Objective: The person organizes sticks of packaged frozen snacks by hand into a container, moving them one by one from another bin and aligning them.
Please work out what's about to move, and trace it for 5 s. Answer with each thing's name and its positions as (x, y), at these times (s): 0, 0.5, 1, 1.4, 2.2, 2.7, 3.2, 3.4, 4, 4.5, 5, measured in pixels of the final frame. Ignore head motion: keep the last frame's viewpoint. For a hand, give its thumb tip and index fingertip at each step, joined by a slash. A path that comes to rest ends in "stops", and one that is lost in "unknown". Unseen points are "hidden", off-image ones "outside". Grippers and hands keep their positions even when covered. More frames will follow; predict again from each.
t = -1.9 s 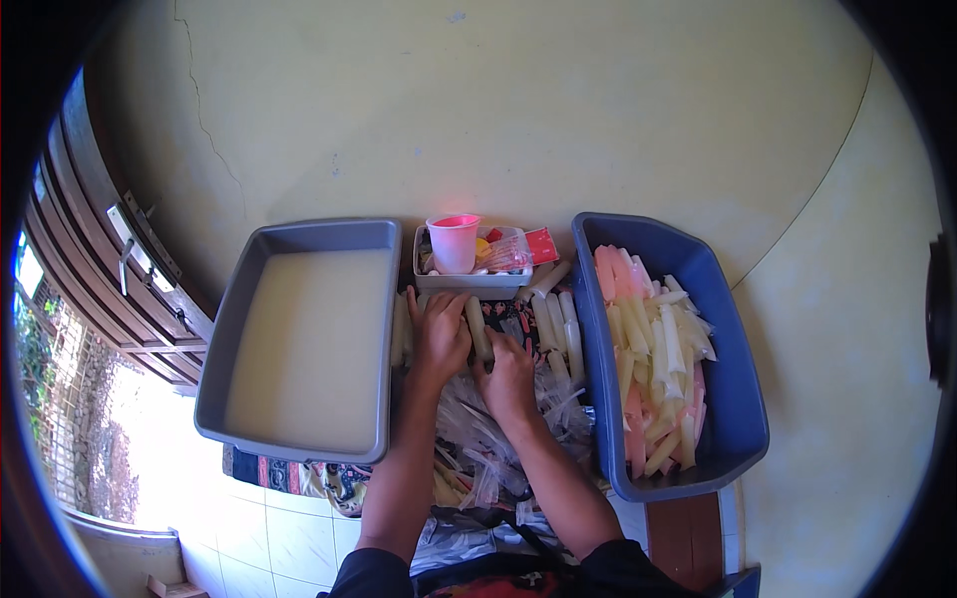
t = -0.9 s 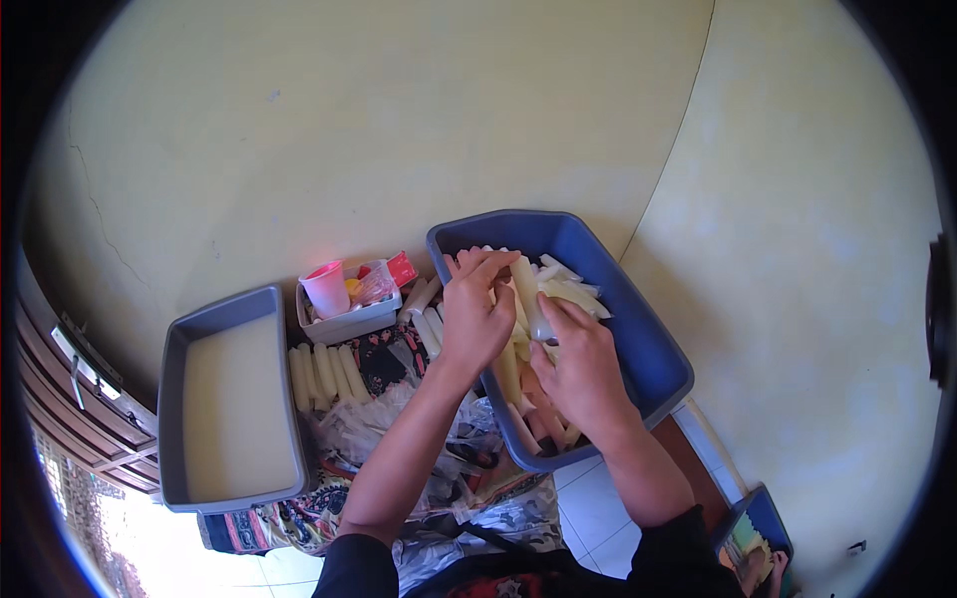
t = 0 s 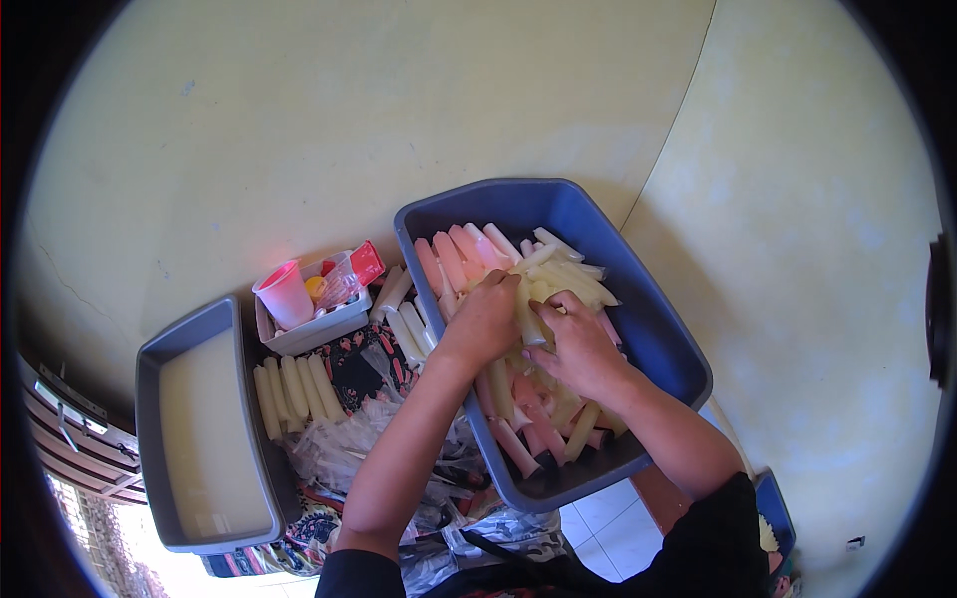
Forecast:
pale yellow ice stick: (325, 387) (325, 387) (325, 387) (325, 387) (344, 382) (356, 379) (350, 390) (394, 393) (530, 310) (534, 314) hidden
left hand: (500, 315)/(516, 279) (502, 313)/(516, 280) (431, 387)/(448, 338) (335, 411)/(337, 390) (336, 355)/(335, 345) (334, 359)/(332, 340) (332, 376)/(336, 338) (362, 379)/(372, 323) (517, 284)/(531, 263) (518, 308)/(539, 281) (516, 297)/(537, 272)
right hand: (531, 353)/(537, 306) (534, 353)/(541, 303) (521, 389)/(529, 324) (375, 458)/(359, 406) (352, 408)/(352, 382) (353, 384)/(352, 360) (369, 420)/(359, 390) (420, 433)/(412, 391) (553, 333)/(548, 289) (534, 355)/(537, 314) (542, 358)/(548, 310)

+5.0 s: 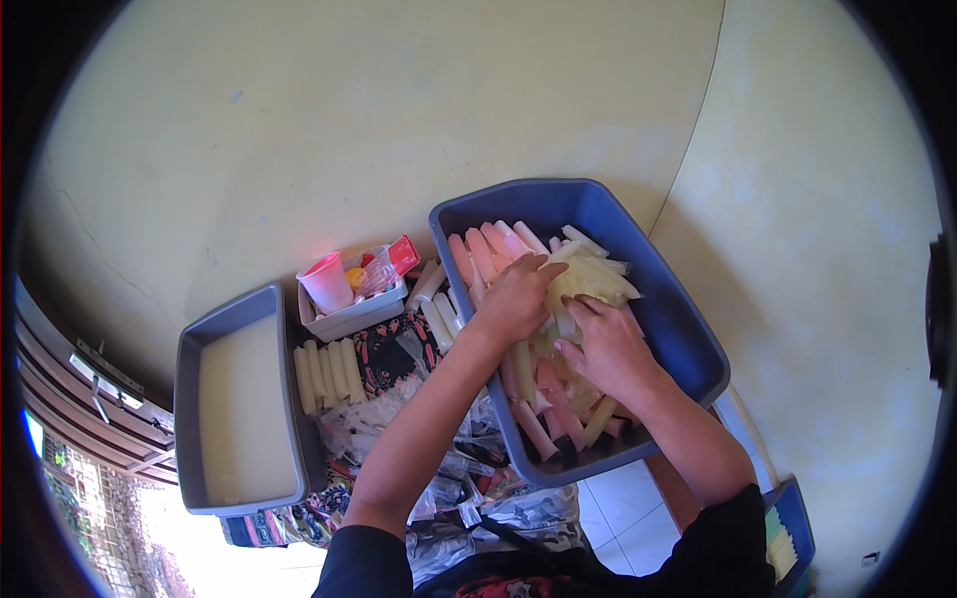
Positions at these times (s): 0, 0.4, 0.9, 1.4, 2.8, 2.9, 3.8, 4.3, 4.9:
pale yellow ice stick: (351, 369) (351, 369) (351, 369) (355, 349) (548, 292) (553, 290) (543, 321) (543, 314) hidden
left hand: (541, 289)/(561, 265) (442, 319)/(458, 295) (353, 380)/(358, 354) (358, 375)/(356, 355) (505, 287)/(541, 238) (514, 282)/(544, 241) (524, 307)/(529, 289) (522, 294)/(534, 268) (359, 391)/(364, 363)
right hand: (563, 345)/(569, 300) (503, 408)/(506, 352) (378, 388)/(372, 355) (366, 384)/(366, 359) (562, 326)/(564, 275) (565, 317)/(565, 275) (540, 343)/(537, 302) (548, 347)/(549, 292) (409, 441)/(397, 390)

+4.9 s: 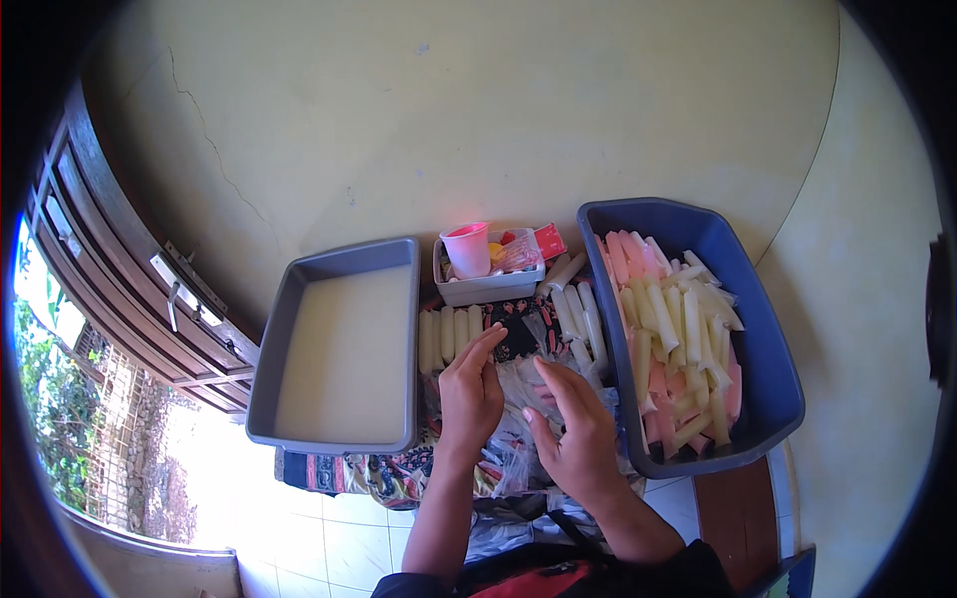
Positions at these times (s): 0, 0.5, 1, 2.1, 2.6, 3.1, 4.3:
pale yellow ice stick: (476, 324) (482, 328) (488, 332) (662, 304) (676, 319) (673, 325) hidden
left hand: (489, 355)/(502, 329) (471, 326)/(484, 301) (477, 324)/(486, 305) (623, 282)/(651, 259) (647, 306)/(681, 292) (647, 317)/(673, 298) (535, 308)/(551, 283)
right hand: (533, 411)/(541, 359) (487, 359)/(490, 334) (492, 351)/(488, 328) (662, 336)/(675, 295) (686, 329)/(686, 303) (678, 350)/(676, 313) (559, 371)/(557, 336)

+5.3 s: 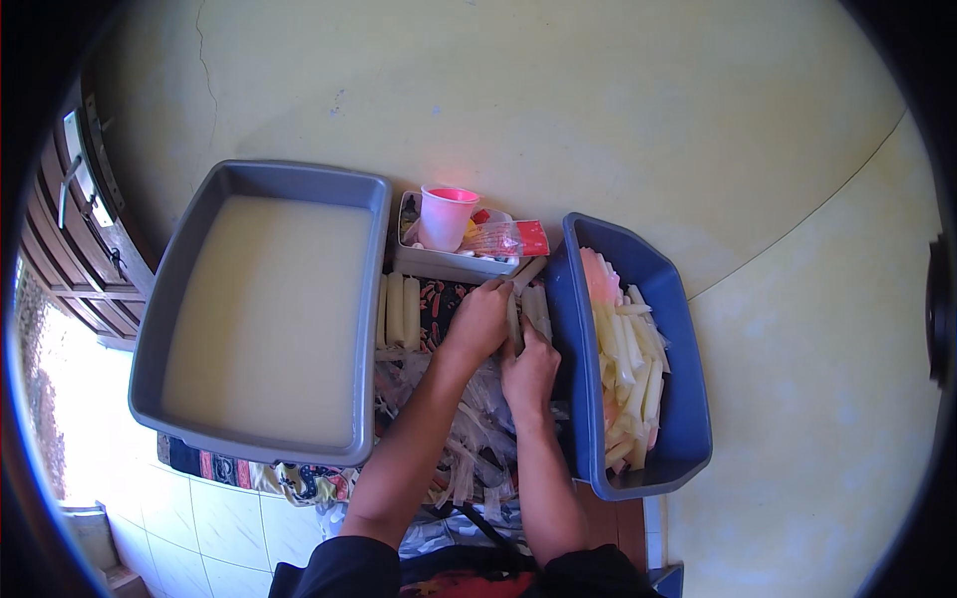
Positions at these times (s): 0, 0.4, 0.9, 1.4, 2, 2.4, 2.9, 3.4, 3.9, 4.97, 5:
whitish ice stick: (513, 320) (532, 332) (644, 347) (622, 346) (620, 349) (632, 344) hidden hidden hidden hidden hidden
whitish ice stick: (529, 306) (529, 306) (529, 306) (529, 306) (529, 306) (529, 306) (529, 306) (529, 306) hidden (531, 331) (541, 330)
left hand: (498, 314)/(510, 287) (513, 310)/(546, 279) (617, 326)/(647, 313) (604, 330)/(622, 320) (605, 340)/(619, 320) (623, 331)/(630, 313) (522, 359)/(532, 337) (512, 304)/(529, 289) (526, 313)/(538, 287) (527, 289)/(552, 267) (536, 291)/(564, 270)
right hand: (510, 336)/(522, 315) (527, 359)/(544, 326) (652, 375)/(663, 347) (623, 363)/(630, 342) (622, 365)/(625, 346) (637, 366)/(649, 340) (516, 446)/(540, 401) (524, 353)/(534, 322) (525, 345)/(528, 333) (509, 352)/(533, 322) (520, 355)/(545, 324)

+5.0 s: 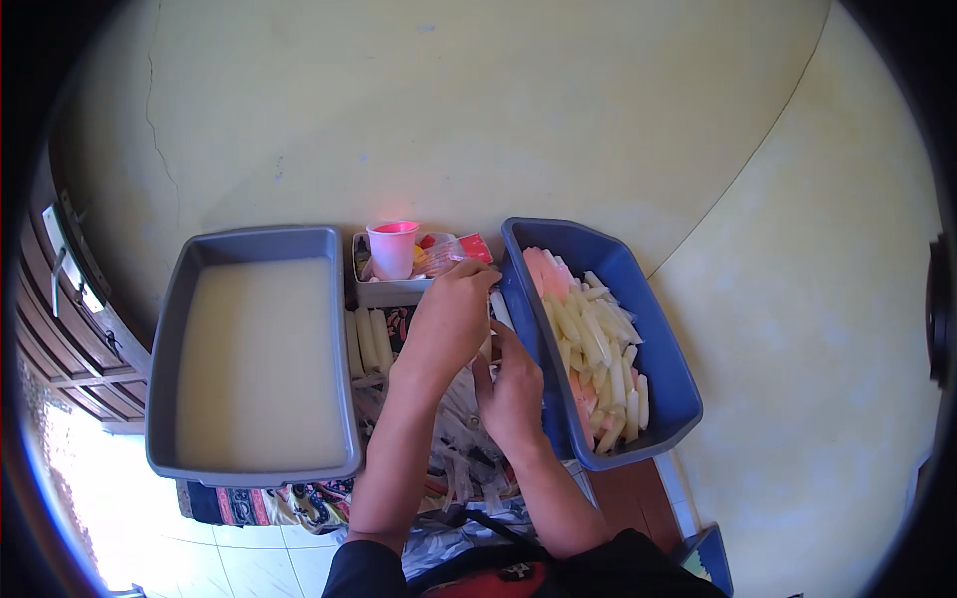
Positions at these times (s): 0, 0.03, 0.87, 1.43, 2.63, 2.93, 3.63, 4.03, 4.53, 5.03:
whitish ice stick: (489, 332) (496, 329) (578, 326) (572, 332) hidden hidden hidden hidden hidden hidden
whitish ice stick: hidden hidden hidden hidden (507, 349) (507, 349) (507, 348) (483, 333) (540, 332) (605, 308)
left hand: (477, 295)/(496, 271) (484, 295)/(506, 270) (556, 314)/(567, 303) (556, 318)/(567, 300) (487, 367)/(495, 356) (483, 378)/(500, 366) (487, 358)/(492, 340) (470, 324)/(472, 305) (524, 311)/(529, 288) (594, 299)/(599, 280)
right hand: (475, 355)/(491, 324) (484, 356)/(501, 323) (582, 344)/(587, 316) (570, 350)/(580, 320) (512, 404)/(510, 374) (512, 405)/(511, 379) (497, 397)/(507, 364) (490, 365)/(503, 328) (550, 366)/(565, 328) (616, 331)/(621, 304)

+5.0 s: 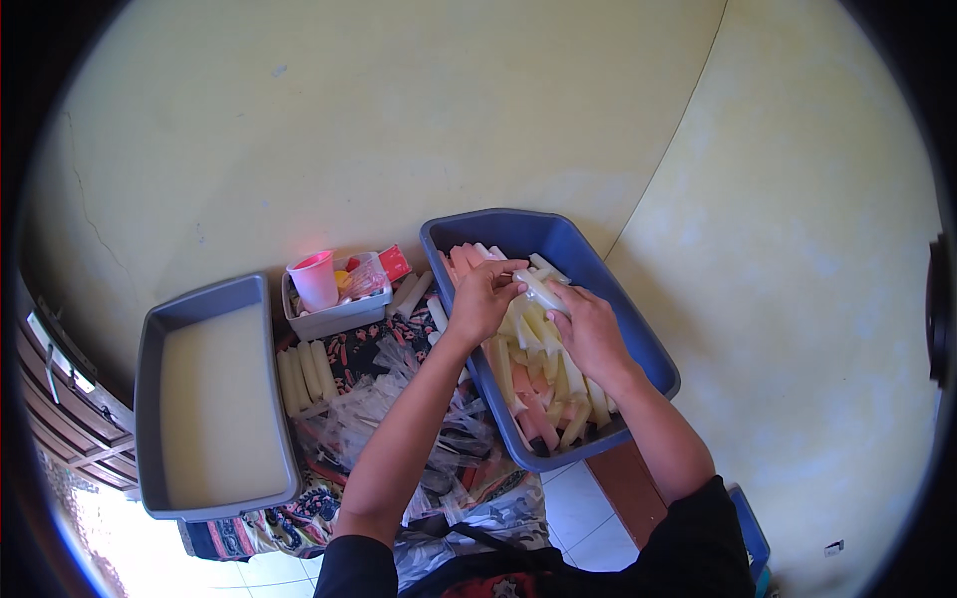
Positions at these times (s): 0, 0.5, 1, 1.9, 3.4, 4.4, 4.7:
whitish ice stick: (540, 292) (522, 312) (527, 318) (519, 326) hidden hidden hidden
whitish ice stick: hidden hidden hidden hidden (443, 346) (432, 350) (411, 325)
left hand: (523, 286)/(524, 265) (499, 303)/(514, 282) (510, 301)/(522, 289) (490, 315)/(492, 303) (426, 356)/(436, 332) (414, 337)/(419, 333) (396, 310)/(397, 299)
right hand: (551, 315)/(551, 284) (530, 330)/(531, 307) (526, 333)/(536, 299) (533, 337)/(530, 316) (450, 372)/(449, 354) (430, 359)/(433, 343) (412, 332)/(415, 310)

